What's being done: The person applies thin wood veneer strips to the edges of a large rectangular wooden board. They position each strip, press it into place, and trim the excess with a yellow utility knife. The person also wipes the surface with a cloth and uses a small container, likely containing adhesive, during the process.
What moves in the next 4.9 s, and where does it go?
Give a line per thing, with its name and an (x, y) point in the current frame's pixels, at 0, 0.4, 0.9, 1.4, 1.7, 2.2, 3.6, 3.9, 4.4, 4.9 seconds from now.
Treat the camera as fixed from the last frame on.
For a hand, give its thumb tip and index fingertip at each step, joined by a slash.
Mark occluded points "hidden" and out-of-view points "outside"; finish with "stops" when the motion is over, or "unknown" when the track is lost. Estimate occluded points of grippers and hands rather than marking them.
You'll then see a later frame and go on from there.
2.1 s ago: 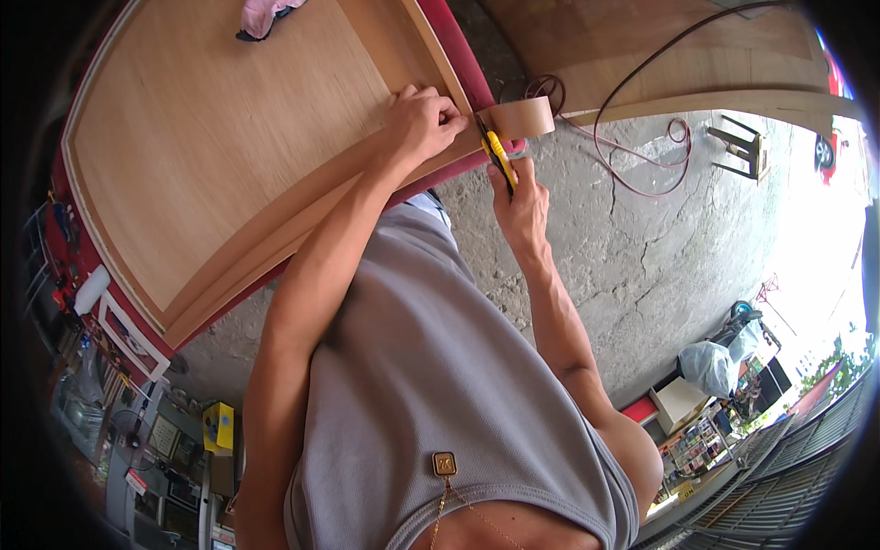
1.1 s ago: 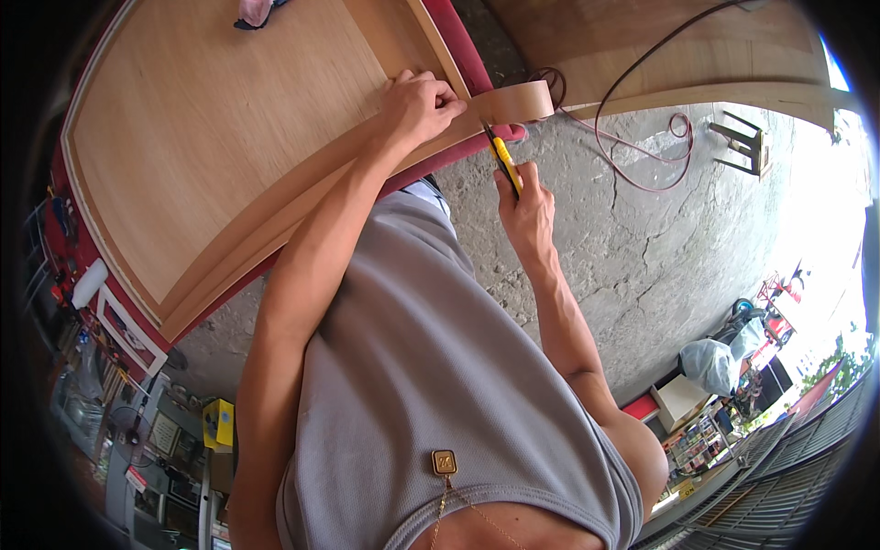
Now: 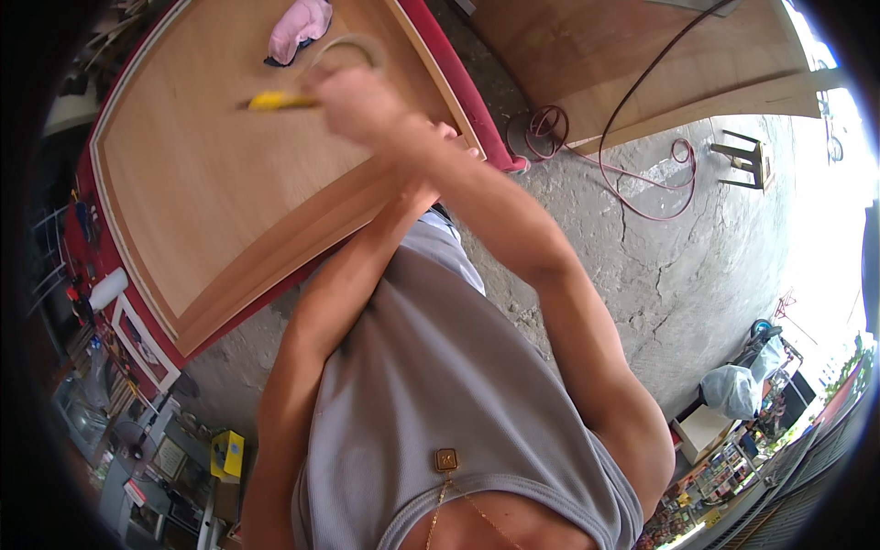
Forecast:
yellow utility knife: (282, 100) (457, 75) (491, 163) (487, 157) (490, 158) (499, 179) (197, 369) (192, 366) (203, 375) (207, 363)
roll of brown tape: (345, 66) (286, 110) stops
left hand: (472, 153)/(455, 144) (456, 133)/(445, 133) (465, 139)/(454, 138) unknown
right hand: (331, 107)/(320, 95) (445, 91)/(451, 85) (491, 180)/(508, 184) (486, 171)/(503, 170) (488, 172)/(507, 176) (498, 194)/(513, 197) (193, 358)/(203, 351) (189, 353)/(200, 350) (198, 363)/(211, 357) (207, 338)/(212, 342)

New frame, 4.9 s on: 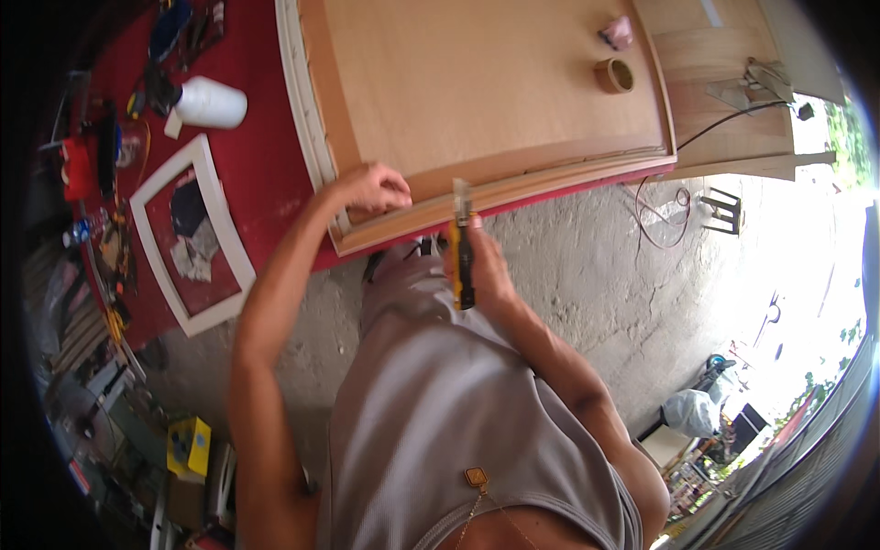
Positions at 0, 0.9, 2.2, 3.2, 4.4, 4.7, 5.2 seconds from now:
yellow utility knife: (462, 254) (562, 100) stops
left hand: (409, 205)/(405, 197) (539, 185)/(538, 172) (562, 172)/(559, 165) (540, 158)/(518, 168) (495, 175)/(476, 182) (496, 175)/(477, 179) (492, 196)/(484, 182)
right hand: (467, 222)/(446, 236) (568, 186)/(565, 183) (644, 163)/(641, 159) (586, 170)/(585, 170) (366, 261)/(362, 252) (363, 270)/(359, 261) (439, 272)/(433, 267)

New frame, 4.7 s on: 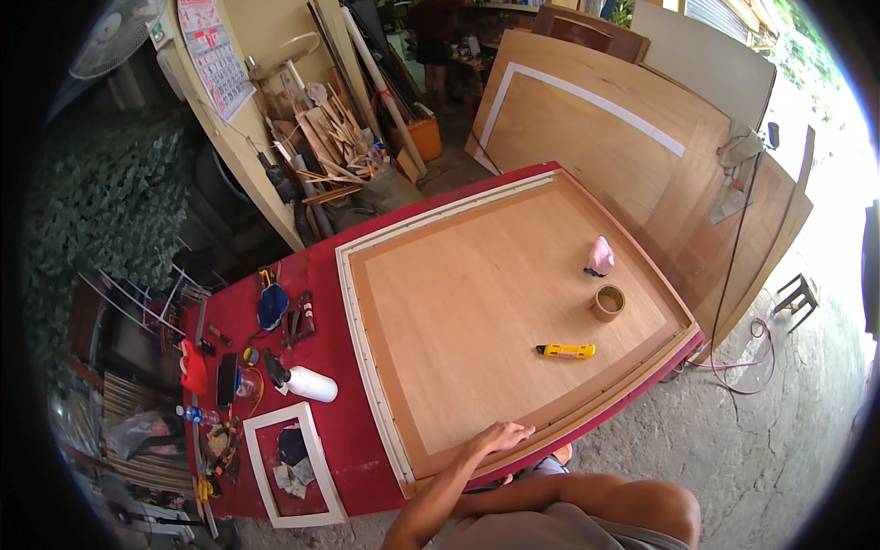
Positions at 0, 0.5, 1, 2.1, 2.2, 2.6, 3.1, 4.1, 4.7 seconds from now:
left hand: (534, 429)/(524, 435) (535, 446)/(530, 436) (560, 430)/(560, 418) (565, 433)/(559, 420) (566, 434)/(559, 422) (564, 437)/(551, 428) (556, 440)/(542, 432) (525, 459)/(508, 451) (508, 465)/(494, 456)
right hand: (431, 512)/(429, 506) (491, 510)/(487, 508) (583, 421)/(575, 408) (576, 425)/(565, 413) (577, 424)/(567, 413) (581, 422)/(575, 413) (567, 431)/(559, 416) (540, 445)/(533, 436) (526, 454)/(515, 447)

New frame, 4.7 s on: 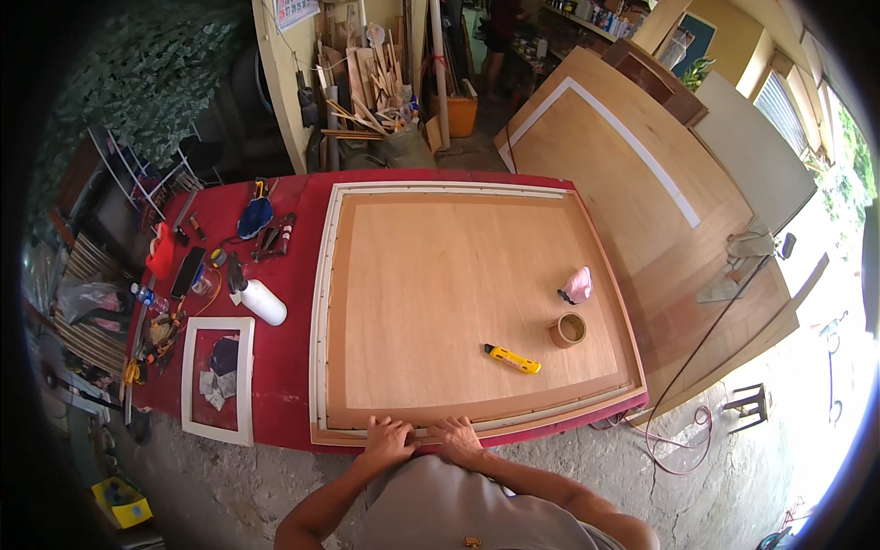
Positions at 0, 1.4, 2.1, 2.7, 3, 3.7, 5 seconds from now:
left hand: (419, 447)/(409, 434) (372, 440)/(373, 438) (336, 435)/(342, 434) (327, 435)/(331, 432) (325, 437)/(326, 434) (331, 452)/(325, 426) (544, 430)/(547, 415)
right hand: (440, 444)/(432, 432) (398, 445)/(392, 435) (382, 445)/(375, 434) (373, 445)/(365, 434) (360, 446)/(353, 435) (354, 449)/(347, 432) (564, 427)/(560, 415)

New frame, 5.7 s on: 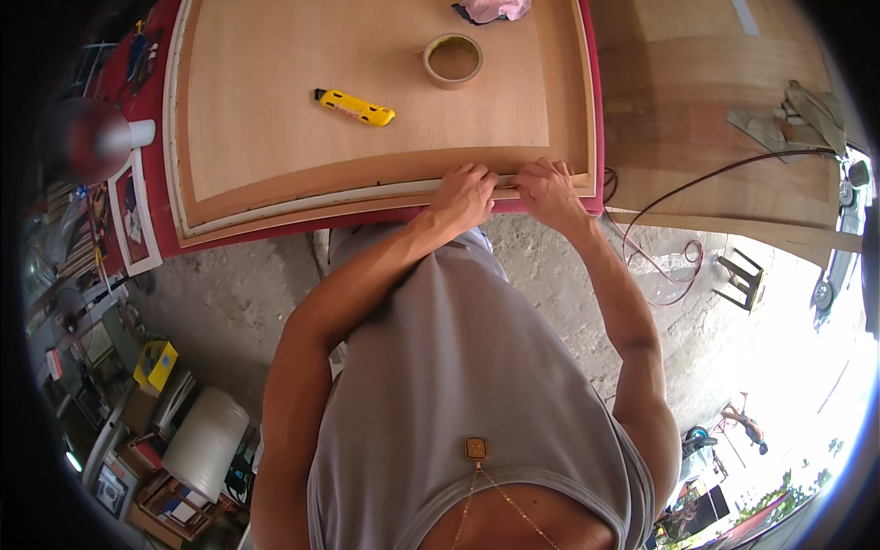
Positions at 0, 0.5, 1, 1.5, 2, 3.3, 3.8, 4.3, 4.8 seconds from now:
pink and blue cloth: (494, 10) (494, 10) (494, 10) (494, 10) (494, 10) (494, 10) (494, 10) (500, 4) outside
left hand: (489, 201)/(489, 185) (508, 201)/(509, 189) (540, 195)/(532, 191) (555, 191)/(548, 186) (528, 195)/(528, 187) (490, 214)/(492, 186) (387, 233)/(380, 199) (383, 230)/(366, 200) (567, 227)/(556, 190)
right hand: (522, 188)/(514, 185) (552, 188)/(546, 181) (561, 184)/(558, 179) (580, 184)/(573, 177) (562, 192)/(559, 187) (551, 199)/(548, 171) (419, 217)/(420, 204) (517, 13)/outside outside

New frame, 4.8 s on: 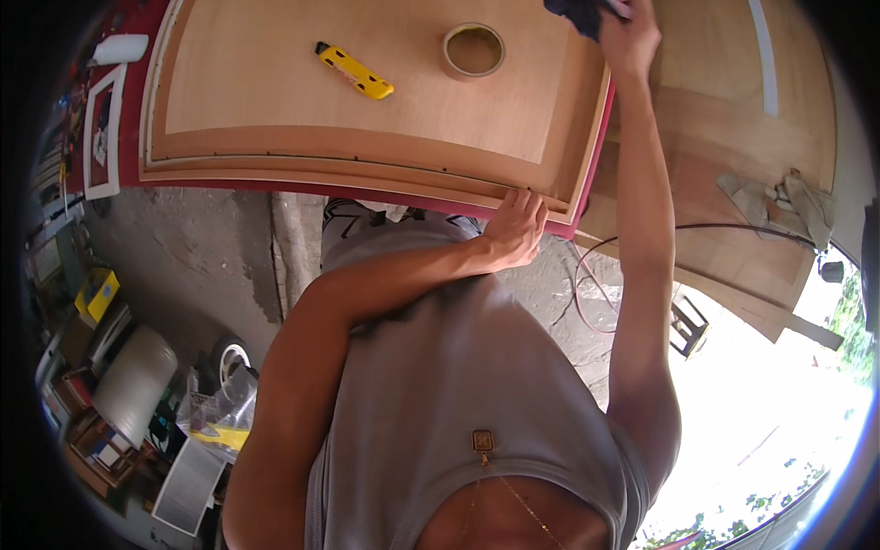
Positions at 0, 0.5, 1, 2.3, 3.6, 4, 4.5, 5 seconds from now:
pink and blue cloth: (584, 14) (497, 198) (509, 204) (213, 163) (416, 181) (569, 214) (541, 211) (470, 193)
left hand: (535, 245)/(534, 207) (453, 215)/(440, 186) (324, 176)/(306, 165) (170, 162)/(165, 160) (199, 148)/(177, 154) (221, 149)/(201, 151) (215, 152)/(196, 152) (156, 170)/(146, 170)
right hand: (604, 9)/(608, 2) (483, 183)/(471, 168) (499, 183)/(489, 175) (200, 156)/(195, 151) (399, 166)/(399, 155) (561, 200)/(561, 191) (533, 199)/(522, 195) (465, 178)/(454, 172)

